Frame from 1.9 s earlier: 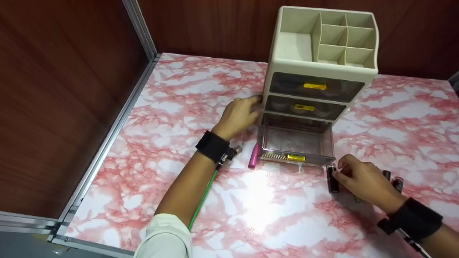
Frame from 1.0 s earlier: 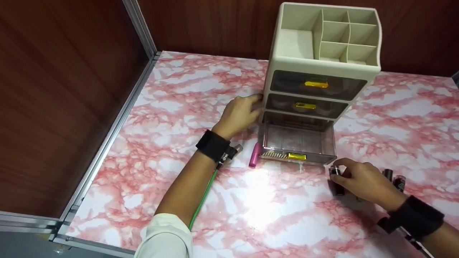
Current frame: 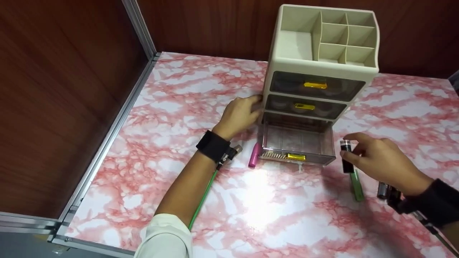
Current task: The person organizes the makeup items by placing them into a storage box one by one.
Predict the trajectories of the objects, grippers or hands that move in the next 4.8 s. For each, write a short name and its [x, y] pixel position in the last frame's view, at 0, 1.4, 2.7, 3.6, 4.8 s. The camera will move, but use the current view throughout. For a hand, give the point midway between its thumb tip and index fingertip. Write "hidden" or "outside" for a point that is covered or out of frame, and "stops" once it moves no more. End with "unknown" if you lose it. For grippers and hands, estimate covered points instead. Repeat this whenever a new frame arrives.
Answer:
black lipstick with clear top: [346, 156] [285, 134] [272, 136] [271, 141] [271, 141]
right hand: [344, 144] [285, 126] [274, 136] [298, 133] [380, 152]

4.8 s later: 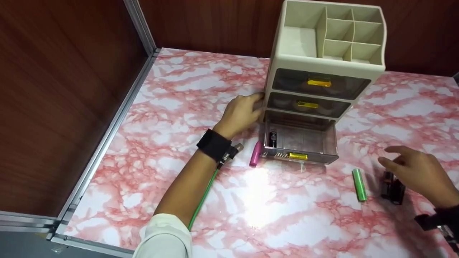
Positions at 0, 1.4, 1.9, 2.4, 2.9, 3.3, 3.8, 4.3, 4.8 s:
black lipstick with clear top: [397, 192] [400, 192] [385, 160] [348, 143] [317, 133] [298, 134] [286, 138] [282, 139] [280, 140]
right hand: [384, 152] [406, 175] [387, 144] [348, 129] [319, 120] [300, 122] [287, 132] [285, 130] [283, 131]

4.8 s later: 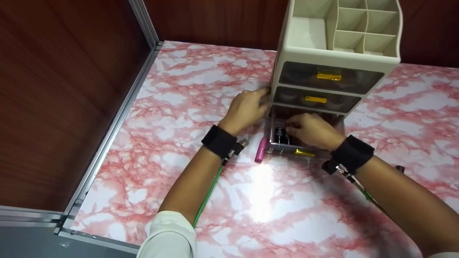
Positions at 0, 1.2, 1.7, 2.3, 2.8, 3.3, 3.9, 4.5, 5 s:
green lip balm tube: [370, 185] [370, 185] [370, 185] [370, 185] [370, 185] [370, 183] [372, 179] [372, 167] [366, 155]
right hand: [289, 126] [300, 126] [320, 130] [359, 139] [368, 159] [367, 169] [367, 165] [368, 152] [362, 142]

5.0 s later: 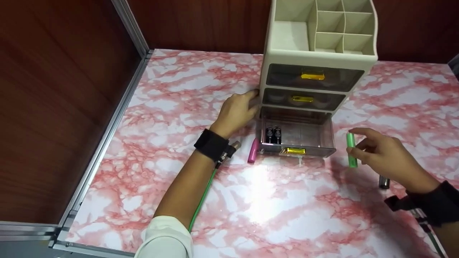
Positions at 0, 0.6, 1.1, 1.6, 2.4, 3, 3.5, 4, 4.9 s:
green lip balm tube: [351, 150] [329, 135] [307, 128] [293, 132] [285, 134] stops
right hand: [350, 138] [328, 123] [308, 118] [295, 124] [287, 128] [286, 127] [303, 124] [333, 124] [387, 147]

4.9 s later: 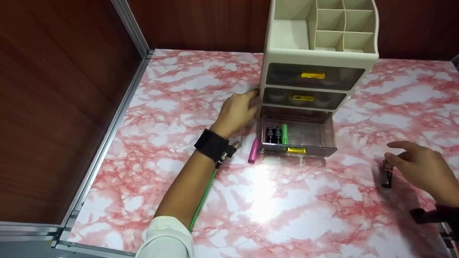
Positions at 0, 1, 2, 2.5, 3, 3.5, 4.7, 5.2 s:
black lipstick with coral band: [387, 174] [375, 167] [368, 145] [351, 134] [335, 130] [316, 129] [292, 132] [291, 134]
right hand: [388, 146] [375, 153] [365, 131] [348, 121] [333, 116] [317, 115] [293, 124] [292, 125]

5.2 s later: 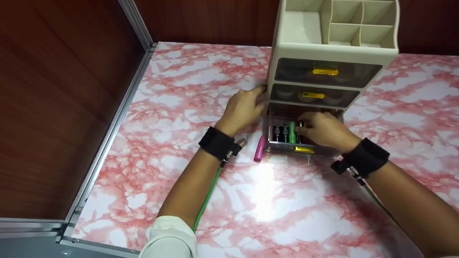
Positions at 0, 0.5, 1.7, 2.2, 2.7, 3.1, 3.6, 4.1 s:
left hand: [270, 93] [271, 93] [270, 93] [270, 93] [270, 93] [270, 93] [271, 93] [258, 119]
right hand: [300, 123] [299, 124] [314, 119] [358, 101] [369, 88] [359, 94] stops

